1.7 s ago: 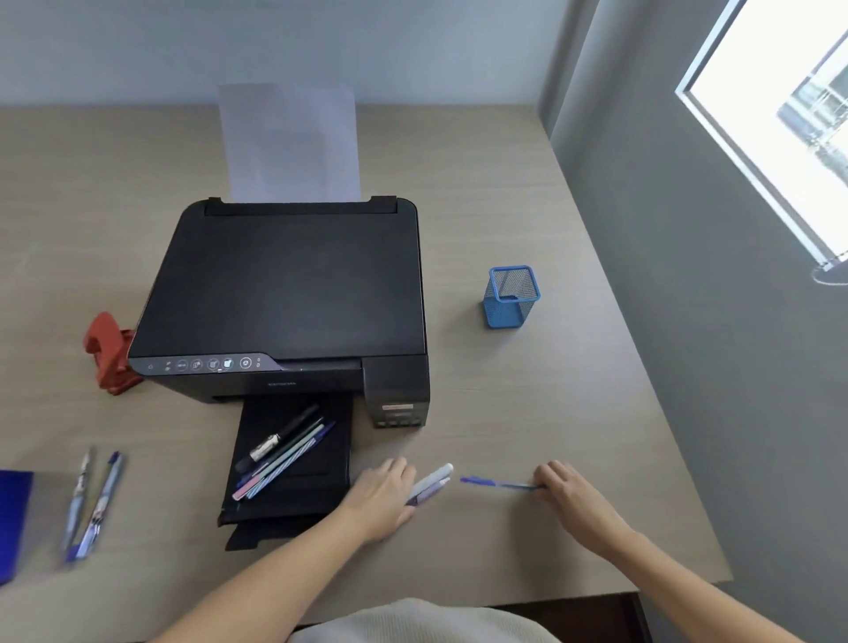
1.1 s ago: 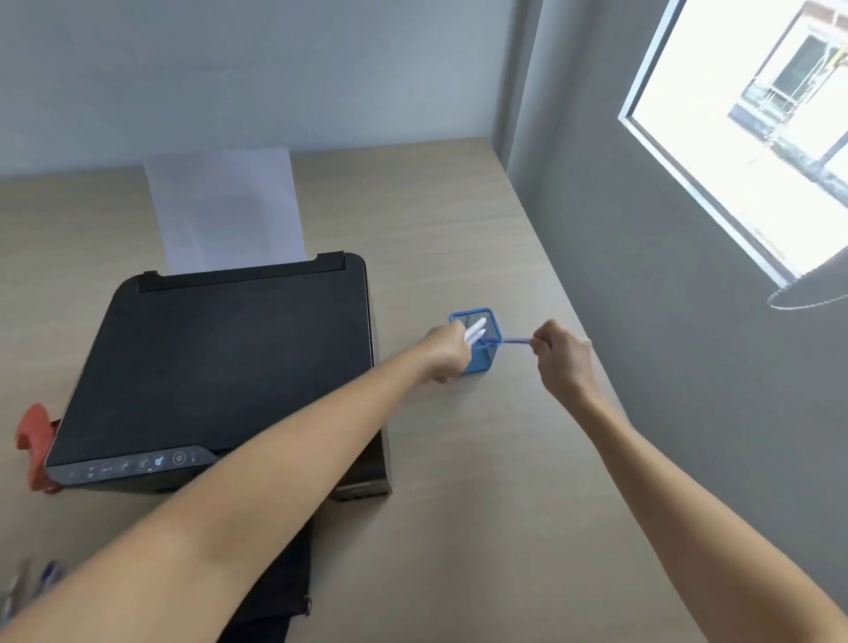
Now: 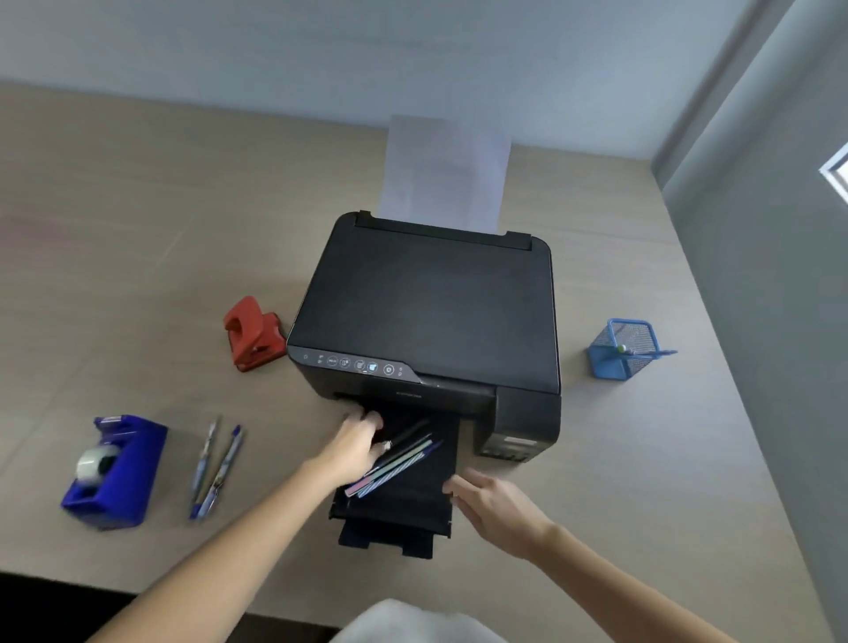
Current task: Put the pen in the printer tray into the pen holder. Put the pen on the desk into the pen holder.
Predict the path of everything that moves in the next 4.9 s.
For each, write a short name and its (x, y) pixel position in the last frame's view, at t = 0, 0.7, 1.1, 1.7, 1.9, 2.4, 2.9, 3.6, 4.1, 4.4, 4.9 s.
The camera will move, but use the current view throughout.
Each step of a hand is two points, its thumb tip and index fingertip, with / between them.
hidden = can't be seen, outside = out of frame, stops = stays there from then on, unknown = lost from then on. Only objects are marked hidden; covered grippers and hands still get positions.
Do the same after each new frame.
black marker and blue pen bunch: (395, 443) (383, 447) (353, 438) (531, 297) (614, 312) (628, 336) hidden hidden hidden hidden hidden
bunch of thin pastel pens: (394, 469) (403, 484) (392, 463) (610, 372) (679, 340) (652, 340) hidden hidden hidden hidden hidden
pair of light blue and tan pens: (207, 467) (207, 467) (207, 467) (207, 467) (207, 467) (207, 467) (207, 467) (207, 467) (194, 456) (203, 451) (212, 372)
blue and white patterned pen: (221, 473) (221, 473) (221, 473) (221, 473) (221, 473) (221, 473) (221, 473) (221, 473) (220, 477) (242, 472) (315, 333)
left hand: (382, 444)/(377, 428) (373, 460)/(365, 442) (327, 453)/(318, 461) (528, 328)/(543, 311) (605, 336)/(620, 312) (629, 325)/(624, 330) (411, 275)/(415, 270) (187, 468)/(187, 475) (180, 465)/(178, 474) (212, 467)/(190, 473) (214, 405)/(206, 412)
right hand: (453, 495)/(448, 489) (453, 494)/(438, 488) (417, 464)/(419, 444) (647, 405)/(651, 417) (704, 372)/(706, 375) (671, 332)/(678, 343) (527, 268)/(516, 277) (246, 426)/(238, 432) (242, 468)/(222, 463) (270, 444)/(259, 437) (373, 342)/(367, 335)

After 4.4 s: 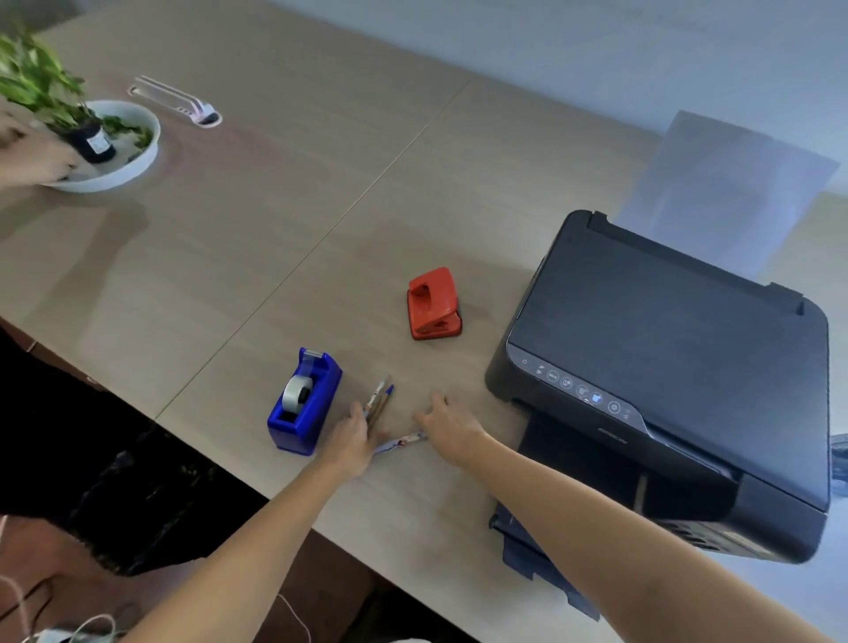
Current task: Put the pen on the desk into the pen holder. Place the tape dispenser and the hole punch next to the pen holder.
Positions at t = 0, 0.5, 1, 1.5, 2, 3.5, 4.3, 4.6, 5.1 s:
pair of light blue and tan pens: (375, 407) (429, 345) outside outside hidden hidden hidden hidden hidden
blue and white patterned pen: (404, 440) (608, 364) outside outside hidden hidden hidden hidden hidden
blue tape dispenser: (305, 402) (305, 402) hidden hidden hidden (309, 379) outside outside outside
red hole punch: (433, 305) (433, 305) (433, 305) (433, 305) (433, 305) (435, 284) outside outside outside
left hand: (385, 428)/(362, 424) (427, 380)/(413, 383) outside outside outside (317, 376)/(306, 383) outside outside outside
right hand: (439, 425)/(426, 412) (686, 400)/(682, 389) outside outside outside (446, 282)/(447, 272) outside outside outside

